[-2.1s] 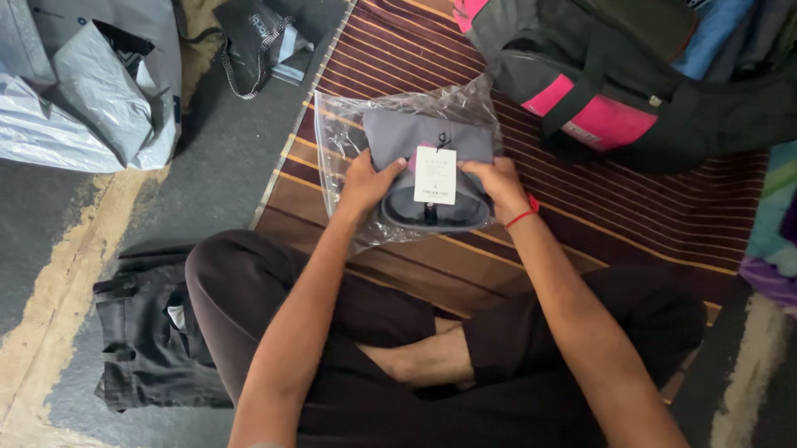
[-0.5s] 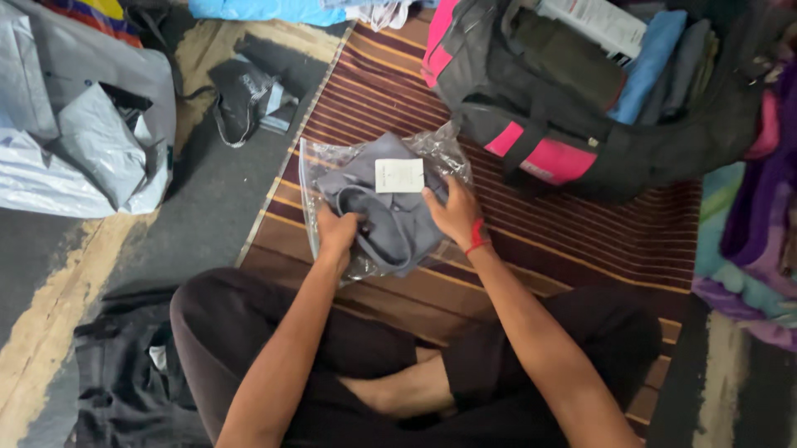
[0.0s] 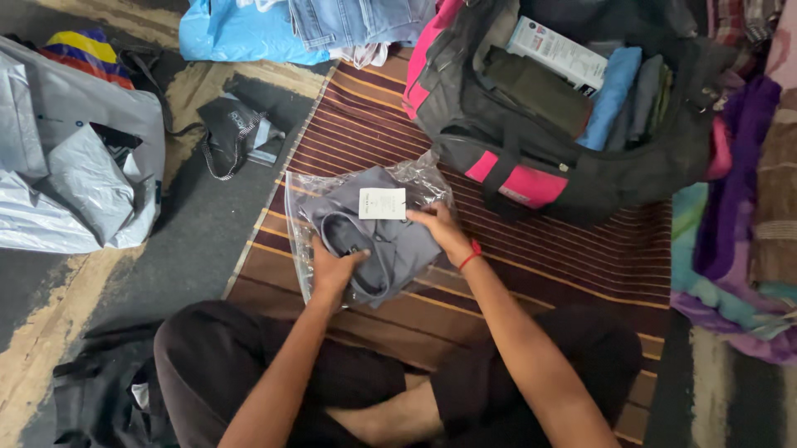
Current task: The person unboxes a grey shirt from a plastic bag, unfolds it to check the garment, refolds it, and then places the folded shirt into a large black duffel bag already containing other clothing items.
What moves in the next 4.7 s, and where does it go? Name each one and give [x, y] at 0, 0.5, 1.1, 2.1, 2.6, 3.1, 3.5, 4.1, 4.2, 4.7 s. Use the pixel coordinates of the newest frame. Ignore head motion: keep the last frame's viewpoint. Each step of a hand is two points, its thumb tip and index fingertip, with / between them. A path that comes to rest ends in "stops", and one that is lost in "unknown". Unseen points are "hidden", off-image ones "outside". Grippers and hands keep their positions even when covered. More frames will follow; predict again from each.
folded grey shirt with tags: [371, 234] [361, 225] [357, 225] [351, 219] stops
left hand: [367, 254]/[334, 228] [329, 230]/[301, 215] [381, 238]/[378, 208] [376, 236]/[370, 201] [373, 233]/[358, 189] [359, 217]/[359, 196] [360, 218]/[354, 210] [362, 216]/[351, 209] [364, 218]/[352, 210] [358, 213]/[350, 213]
right hand: [408, 220]/[420, 213] [408, 277]/[411, 214] [406, 275]/[392, 232] [397, 214]/[398, 190] [383, 216]/[392, 184] [376, 230]/[366, 216] [375, 226]/[371, 212] [378, 221]/[381, 199] [380, 217]/[385, 193] [378, 215]/[376, 192]

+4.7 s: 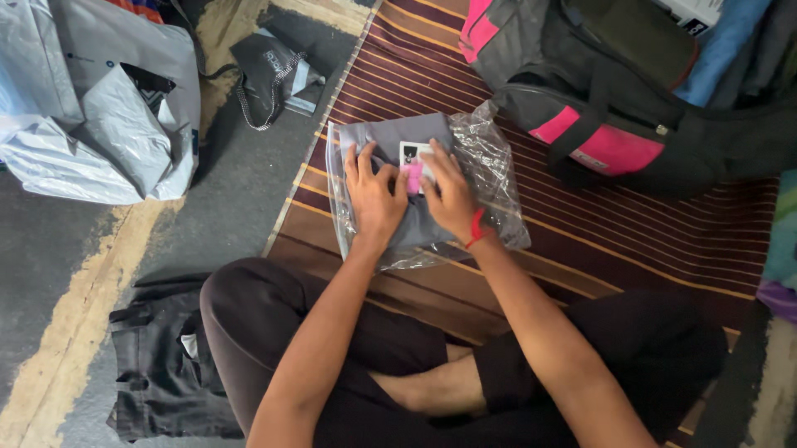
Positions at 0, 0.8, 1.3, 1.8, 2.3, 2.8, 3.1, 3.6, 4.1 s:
folded grey shirt with tags: [398, 179] [406, 180] [422, 195] [416, 208] [417, 206] [419, 209] [419, 216] [419, 217] [413, 212]
left hand: [404, 173]/[395, 174] [377, 189]/[348, 182] [398, 205]/[384, 196] [383, 208]/[350, 189] [397, 204]/[394, 170] [413, 194]/[388, 170] [415, 195]/[393, 176] [412, 200]/[411, 185] [383, 210]/[336, 198]
right hand: [425, 176]/[424, 151] [437, 177]/[460, 166] [451, 198]/[462, 179] [453, 195]/[463, 160] [423, 199]/[424, 161] [420, 204]/[426, 156] [422, 205]/[434, 163] [421, 207]/[419, 175] [436, 199]/[463, 170]

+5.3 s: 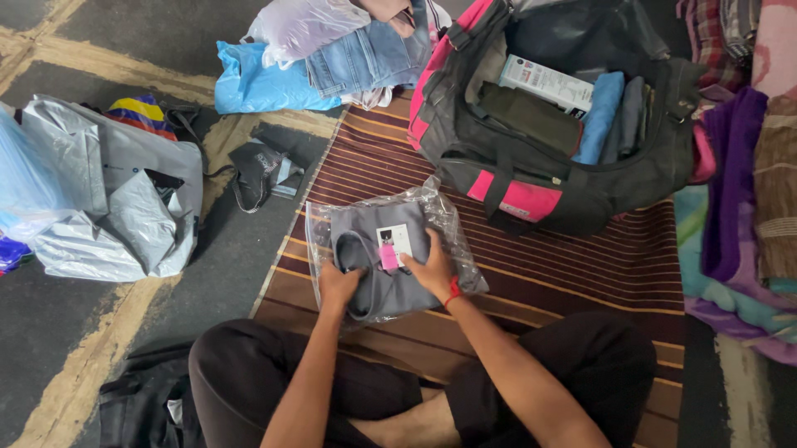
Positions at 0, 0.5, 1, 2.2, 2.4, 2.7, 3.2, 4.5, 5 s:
folded grey shirt with tags: [384, 258] [382, 257] [384, 243] [394, 240] [392, 240] [390, 240] [388, 241] [404, 231] [406, 232]
clear plastic zip bag: [392, 253] [392, 253] [392, 253] [392, 253] [392, 253] [393, 252] [391, 253] [311, 210] [310, 194]
left hand: [364, 269]/[337, 259] [383, 274]/[339, 264] [395, 263]/[363, 256] [387, 290]/[386, 251] [380, 282]/[380, 245] [381, 278]/[371, 245] [379, 276]/[373, 247] [285, 245]/[282, 245] [346, 252]/[352, 253]
right hand: [402, 256]/[427, 227] [400, 259]/[405, 231] [395, 264]/[391, 236] [379, 262]/[398, 231] [380, 275]/[396, 231] [380, 282]/[393, 232] [392, 279]/[394, 232] [408, 264]/[411, 223] [411, 264]/[412, 221]

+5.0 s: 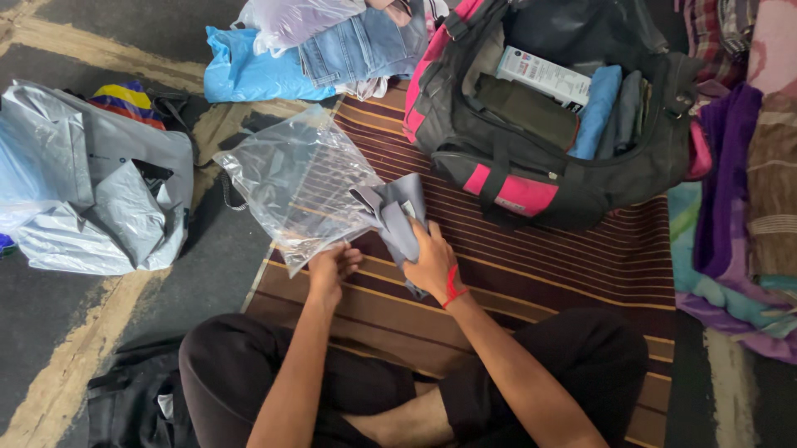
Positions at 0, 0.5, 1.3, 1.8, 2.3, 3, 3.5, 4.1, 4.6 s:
folded grey shirt with tags: [401, 227] [393, 231] [395, 233] [375, 258] [381, 246] [372, 251] [378, 245] [382, 220] [373, 194]
clear plastic zip bag: [303, 187] [310, 188] [308, 188] [312, 178] [311, 170] [303, 189] [321, 180] [374, 204] [353, 198]
left hand: [340, 246]/[347, 247] [356, 249]/[349, 251] [339, 263]/[341, 238] [326, 243]/[325, 233] [336, 222]/[337, 215] [342, 230]/[348, 217] [335, 227]/[341, 216] [395, 265]/[409, 255] [391, 273]/[387, 256]
right hand: [406, 259]/[408, 215] [405, 268]/[400, 225] [407, 265]/[401, 225] [408, 283]/[383, 247] [405, 276]/[385, 240] [386, 280]/[376, 240] [396, 277]/[396, 237] [394, 253]/[406, 219] [371, 229]/[381, 187]

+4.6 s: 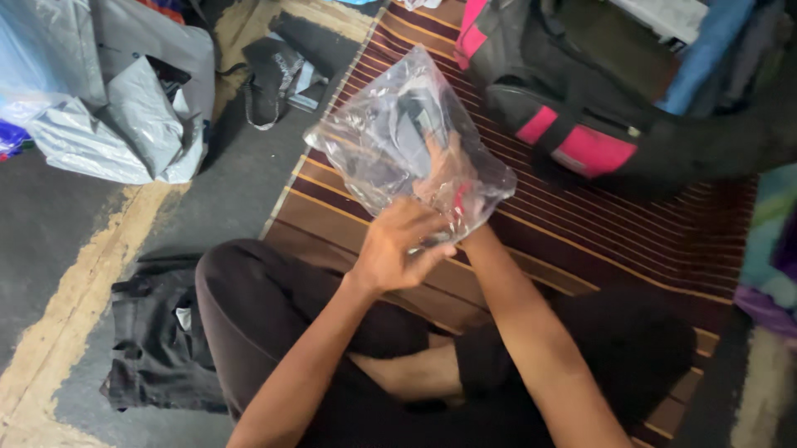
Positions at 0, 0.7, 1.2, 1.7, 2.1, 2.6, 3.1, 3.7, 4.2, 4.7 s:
folded grey shirt with tags: [421, 139] [408, 157] [402, 144] [408, 132] [408, 127] [412, 133] [397, 136] [398, 135] [402, 135] [410, 102]
clear plastic zip bag: [408, 149] [411, 170] [410, 166] [410, 161] [407, 156] [408, 155] [396, 160] [397, 163] [407, 164] [395, 128]
left hand: [440, 241]/[438, 222] [379, 199]/[369, 199] [390, 224]/[375, 205] [384, 231]/[367, 213] [333, 170]/[331, 187] [301, 120]/[305, 127] [396, 150]/[371, 116] [403, 185]/[370, 139] [379, 163]/[327, 149] [355, 125]/[322, 96]
right hand: [415, 181]/[432, 132] [396, 239]/[399, 167] [397, 205]/[408, 146] [388, 186]/[428, 131] [443, 243]/[449, 234] [377, 260]/[383, 253] [402, 180]/[410, 149] [428, 176]/[448, 150] [467, 152]/[478, 157] [458, 164]/[465, 148]

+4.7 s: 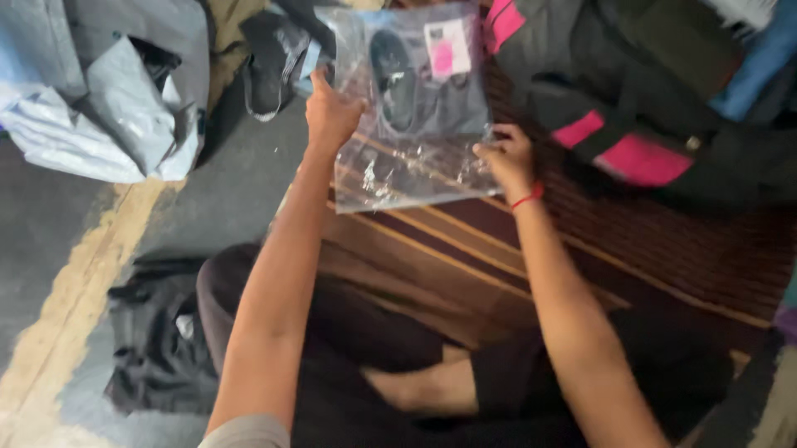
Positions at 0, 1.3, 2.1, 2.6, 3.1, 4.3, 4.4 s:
folded grey shirt with tags: [427, 75] [424, 72] [433, 64] [436, 63] [436, 62] [439, 69] [444, 75]
clear plastic zip bag: [411, 107] [409, 104] [421, 99] [420, 100] [420, 97] [422, 97] [427, 103]
left hand: [366, 104]/[328, 69] [482, 181]/[479, 184] [432, 183]/[429, 187] [392, 187]/[390, 190] [363, 187]/[360, 189] [385, 191]/[389, 160] [378, 189]/[384, 166]
right hand: [479, 149]/[489, 130] [498, 179]/[492, 182] [514, 178]/[509, 179] [515, 178]/[511, 179] [516, 179]/[513, 179] [517, 171]/[510, 159] [522, 180]/[515, 161]

